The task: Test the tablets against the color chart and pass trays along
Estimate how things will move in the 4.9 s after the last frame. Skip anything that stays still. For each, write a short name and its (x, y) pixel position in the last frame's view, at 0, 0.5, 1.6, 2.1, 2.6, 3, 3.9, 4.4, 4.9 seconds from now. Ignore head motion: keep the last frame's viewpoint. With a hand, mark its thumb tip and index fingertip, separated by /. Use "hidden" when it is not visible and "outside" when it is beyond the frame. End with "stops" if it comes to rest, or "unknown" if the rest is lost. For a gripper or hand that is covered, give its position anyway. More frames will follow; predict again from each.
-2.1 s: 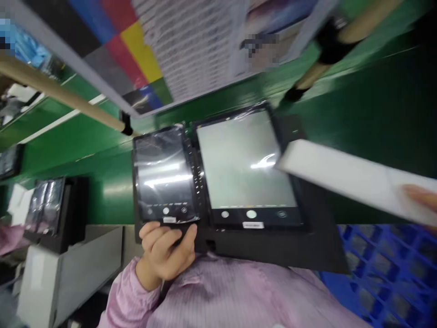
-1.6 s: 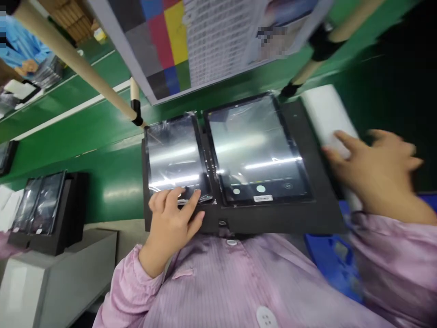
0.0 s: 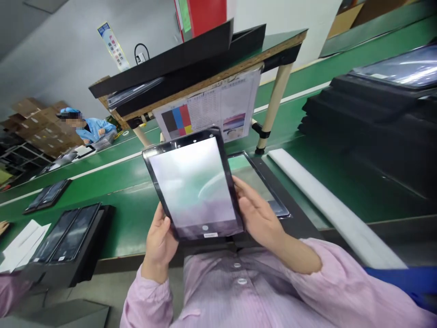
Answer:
black tablet: (193, 187) (211, 173) (209, 180) (208, 199) (185, 208) (170, 211) stops
black tablet: (256, 182) (256, 182) (256, 182) (256, 182) (256, 182) (256, 182) (244, 160) (212, 160) (212, 168)
left hand: (169, 216)/(165, 200) (219, 224)/(168, 198) (176, 214)/(167, 193) (178, 212)/(168, 197) (163, 207)/(160, 199) (218, 214)/(212, 194) (213, 209)/(194, 187) (213, 218)/(177, 193) (215, 218)/(176, 202)
right hand: (235, 195)/(223, 177) (245, 179)/(224, 181) (247, 182)/(223, 173) (235, 181)/(233, 146) (284, 171)/(271, 168) (274, 173)/(269, 166) (282, 192)/(301, 153) (259, 184)/(250, 156) (246, 177)/(218, 181)

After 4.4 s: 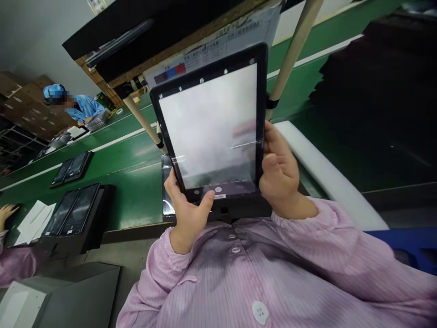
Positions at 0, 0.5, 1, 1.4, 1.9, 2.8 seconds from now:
black tablet: (213, 128) (212, 139) (209, 140) (204, 161) (243, 164) (256, 165)
left hand: (212, 190)/(174, 167) (214, 191)/(173, 176) (218, 192)/(175, 177) (170, 184)/(169, 171) (203, 177)/(195, 165) (243, 188)/(247, 172)
right hand: (266, 150)/(258, 120) (250, 145)/(218, 154) (251, 143)/(217, 156) (261, 152)/(229, 140) (314, 119)/(280, 101) (319, 124)/(290, 121)

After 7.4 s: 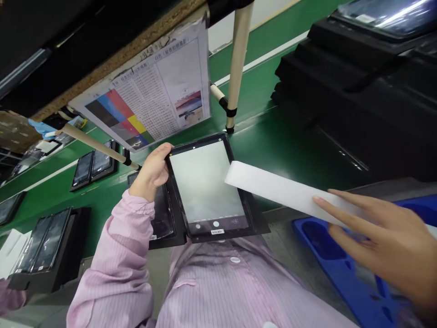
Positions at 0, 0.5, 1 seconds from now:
white foam strip: (314, 202) (327, 212) (339, 216)
right hand: (328, 214)/(317, 201) (333, 221)/(329, 213) (339, 223)/(335, 215)

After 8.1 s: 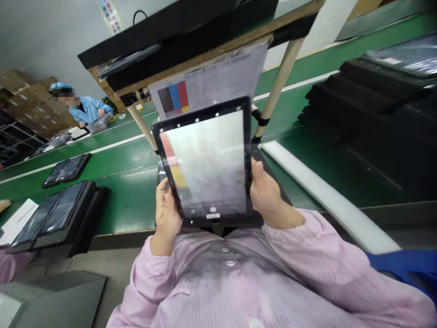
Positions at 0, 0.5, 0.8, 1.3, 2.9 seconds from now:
black tablet: (162, 173) (162, 173) (162, 173) (162, 173) (185, 174)
black tablet: (206, 164) (237, 173) (247, 177) (238, 175) (242, 181)
black foam tray: (225, 224) (225, 224) (225, 224) (225, 224) (213, 185)
left hand: (169, 193)/(167, 176) (194, 182)/(187, 171) (215, 182)/(208, 170) (170, 190)/(175, 182) (159, 198)/(159, 191)
right hand: (254, 161)/(228, 149) (270, 159)/(270, 122) (283, 139)/(258, 136) (247, 177)/(231, 167) (276, 174)/(267, 165)

